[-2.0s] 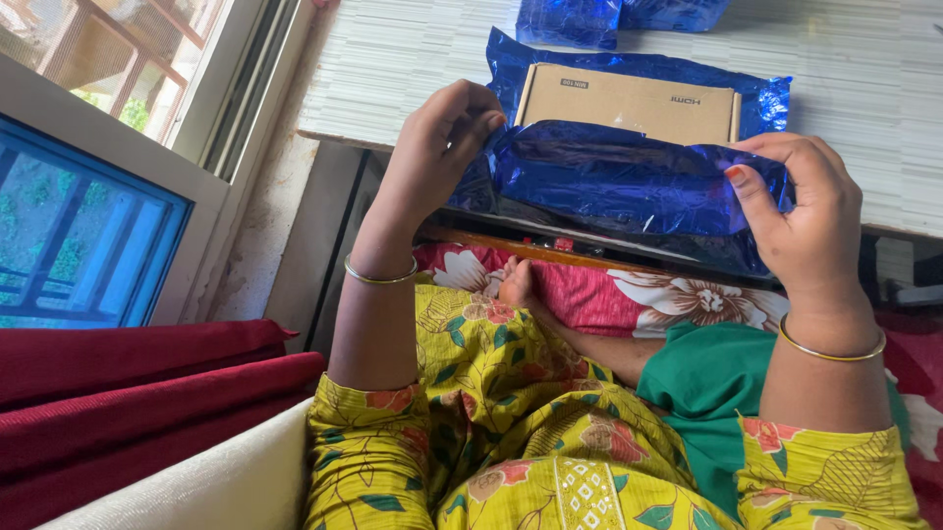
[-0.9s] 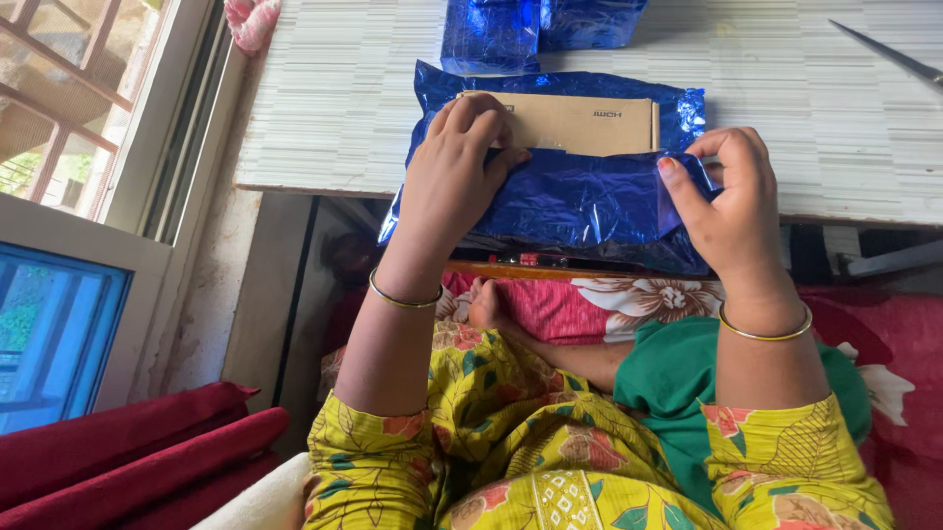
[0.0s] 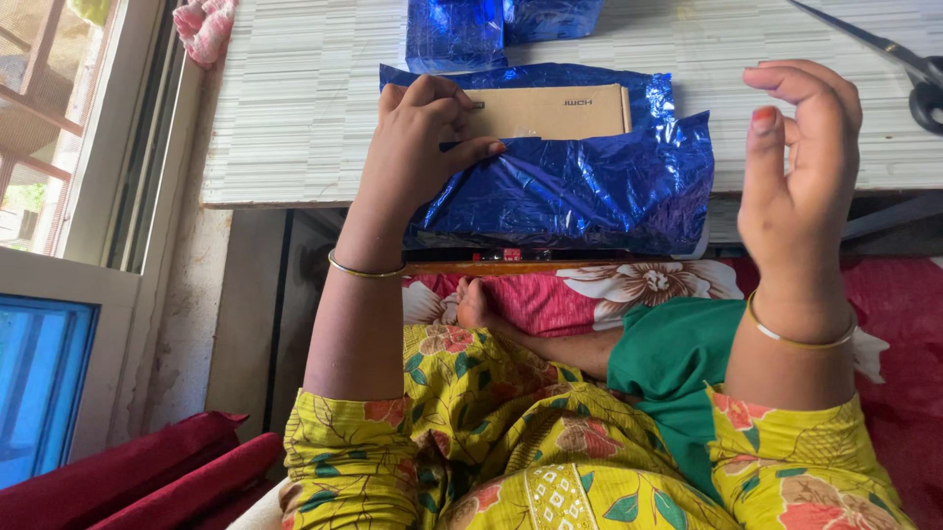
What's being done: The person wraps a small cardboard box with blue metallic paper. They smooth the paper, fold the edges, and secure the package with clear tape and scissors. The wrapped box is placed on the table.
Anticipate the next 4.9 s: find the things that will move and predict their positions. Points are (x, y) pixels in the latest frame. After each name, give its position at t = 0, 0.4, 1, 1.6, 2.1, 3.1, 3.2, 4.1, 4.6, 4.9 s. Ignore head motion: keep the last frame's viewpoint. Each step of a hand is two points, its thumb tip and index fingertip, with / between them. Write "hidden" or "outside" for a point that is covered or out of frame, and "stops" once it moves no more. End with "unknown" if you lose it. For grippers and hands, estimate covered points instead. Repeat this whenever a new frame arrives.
blue metallic wrapping paper sheet: (557, 184) (515, 194) (497, 189) (553, 177) (565, 172) (561, 180) (559, 181) (550, 177) (536, 185) (528, 182)
clear tape roll with white core: hidden hidden hidden hidden hidden hidden hidden (541, 423) (518, 315) (526, 323)
left hand: (497, 149)/(462, 135) (492, 151)/(455, 133) (435, 133)/(402, 130) (563, 191)/(538, 145) (585, 193)/(541, 138) (546, 200)/(540, 134) (541, 203)/(539, 133) (528, 184)/(542, 132) (504, 174)/(501, 94) (511, 179)/(483, 83)
right hand: (740, 118)/(732, 98) (500, 255)/(509, 158) (498, 271)/(502, 160) (584, 160)/(612, 57) (713, 73)/(713, 52) (770, 40)/(780, 47) (806, 77)/(815, 89) (662, 246)/(680, 226) (518, 91)/(533, 76) (521, 97)/(530, 83)

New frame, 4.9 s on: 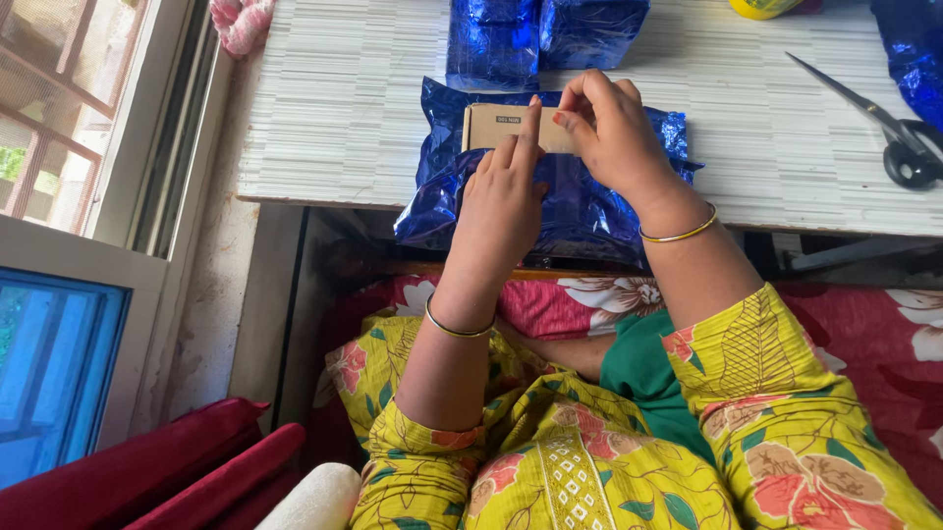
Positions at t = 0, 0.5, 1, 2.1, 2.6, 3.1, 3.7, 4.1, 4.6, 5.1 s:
blue metallic wrapping paper sheet: (560, 194) (564, 200) (556, 204) (571, 189) (576, 186) (570, 173) (564, 180) (558, 187) stops
clear tape roll with white core: (546, 326) (549, 336) (551, 269) (542, 336) (597, 377) (557, 309) (538, 297) (534, 259) (534, 297) (538, 260)
left hand: (541, 190)/(530, 100) (543, 169)/(551, 134) (544, 164)/(537, 151) (531, 150)/(530, 133) (544, 138)/(539, 109) (548, 131)/(533, 92) (551, 134)/(530, 102) (547, 130)/(531, 100) (546, 125)/(532, 99) (571, 151)/(532, 101)
right hand: (556, 114)/(568, 102) (556, 122)/(561, 104) (577, 165)/(588, 159) (649, 420)/(639, 405) (655, 465)/(656, 445) (630, 242)/(642, 239) (579, 96)/(584, 91) (559, 109)/(568, 105) (558, 113)/(570, 100) (568, 104)/(585, 102)

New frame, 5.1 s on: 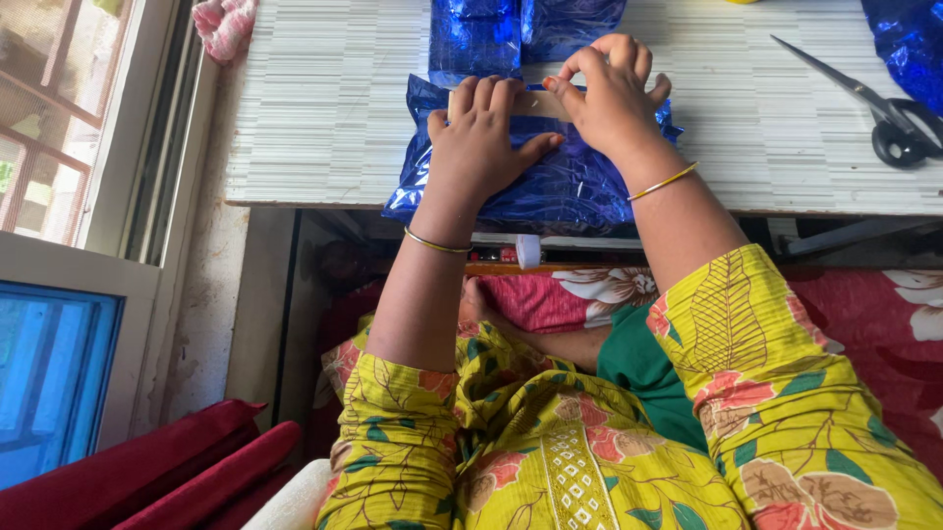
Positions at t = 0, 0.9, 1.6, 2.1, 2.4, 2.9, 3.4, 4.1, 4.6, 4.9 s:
clear tape roll with white core: (529, 250) (515, 254) (515, 250) (520, 264) (520, 249) (519, 264) (526, 269) (536, 260) (531, 262) (516, 272)
right hand: (551, 89)/(569, 86) (541, 85)/(540, 93) (545, 85)/(549, 87) (544, 69)/(555, 78) (589, 30)/(577, 52) (548, 106)/(564, 93) (555, 86)/(576, 69) (542, 297)/(547, 254) (530, 276)/(541, 234) (554, 273)/(508, 272)

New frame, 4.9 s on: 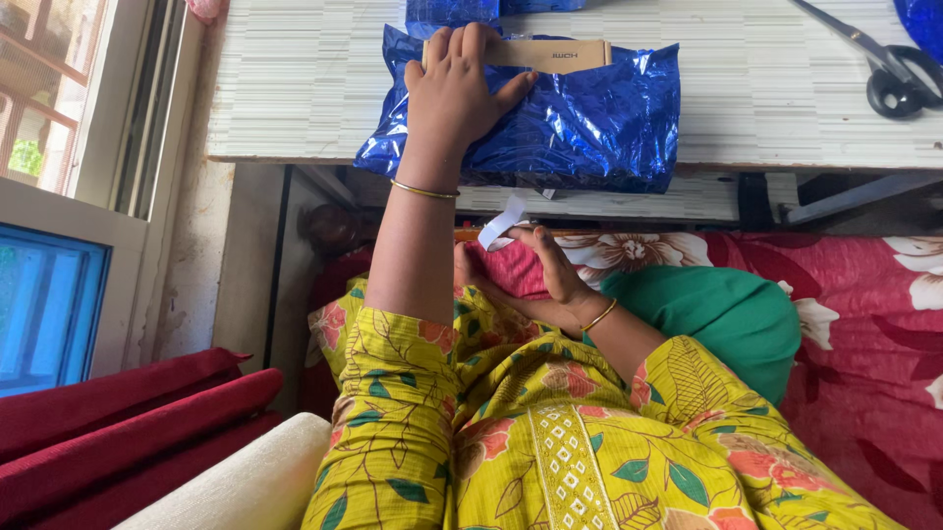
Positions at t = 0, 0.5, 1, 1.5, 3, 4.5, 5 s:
blue metallic wrapping paper sheet: (530, 128) (525, 128) (530, 132) (532, 130) (504, 110) stops
clear tape roll with white core: (498, 228) (516, 212) (526, 224) (551, 227) (508, 237) (505, 242) (489, 242)
black-handled scissors: (880, 54) (880, 54) (880, 54) (880, 54) hidden (682, 216) (866, 73)
left hand: (532, 80)/(489, 35) (529, 87)/(487, 42) (532, 90)/(488, 42) (535, 81)/(498, 51) (513, 217)/(517, 198) (527, 249)/(530, 228) (506, 200)/(504, 145)
right hand: (539, 232)/(497, 234) (534, 215)/(504, 206) (559, 206)/(537, 204) (712, 226)/(696, 226) (807, 263)/(867, 208) (730, 241)/(705, 199) (726, 206)/(722, 185)

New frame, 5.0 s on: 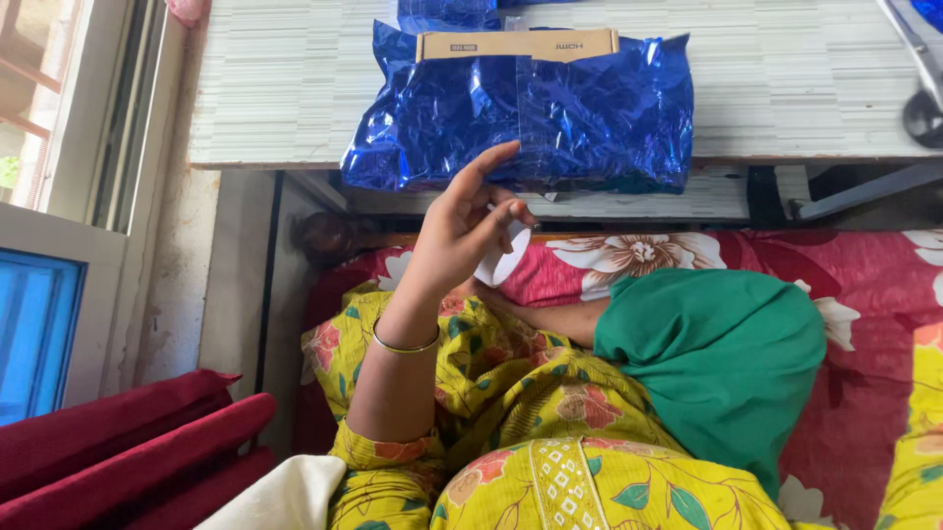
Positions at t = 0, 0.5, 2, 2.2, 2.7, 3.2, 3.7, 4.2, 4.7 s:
clear tape roll with white core: (502, 253) (501, 263) (594, 286) (587, 286) (573, 268) (577, 246) (600, 221) (592, 219) (587, 224)
black-handled scissors: (921, 66) (927, 48) stops
left hand: (520, 208)/(517, 150) (522, 198)/(519, 135) (597, 288)/(534, 180) (592, 298)/(544, 230) (602, 320)/(595, 290) (601, 304)/(624, 285) (611, 260)/(635, 219) (606, 248)/(627, 222) (603, 253)/(622, 230)
right hand: (751, 210)/(745, 188) (538, 199)/(568, 193) (593, 274)/(598, 255) (601, 289)/(607, 271) (610, 267)/(620, 238) (543, 36)/(535, 46) outside (553, 3)/outside (552, 18)/outside

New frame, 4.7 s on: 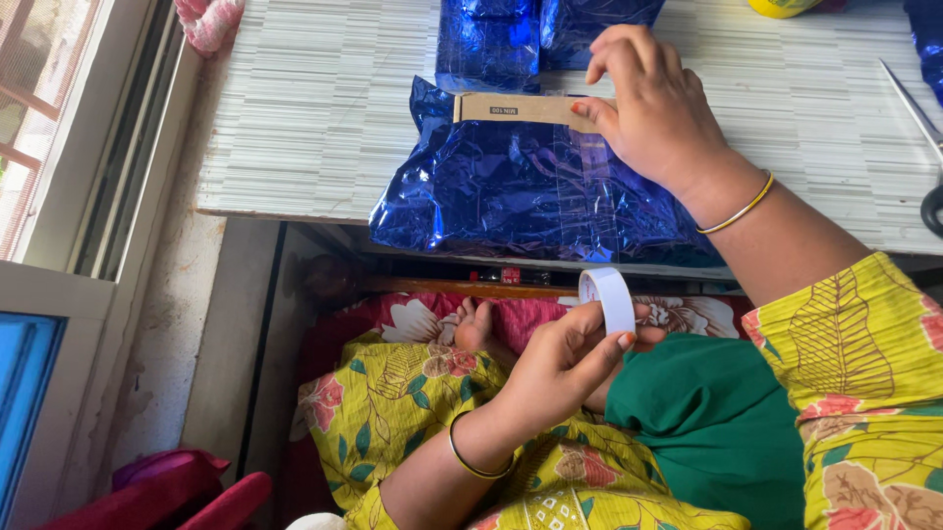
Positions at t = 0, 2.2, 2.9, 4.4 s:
clear tape roll with white core: (607, 305) (570, 283) (577, 309) (572, 356)
black-handled scissors: (930, 135) (930, 135) outside (869, 188)
left hand: (626, 338)/(644, 314) (570, 295)/(548, 266) (580, 305)/(588, 292) (590, 355)/(601, 350)

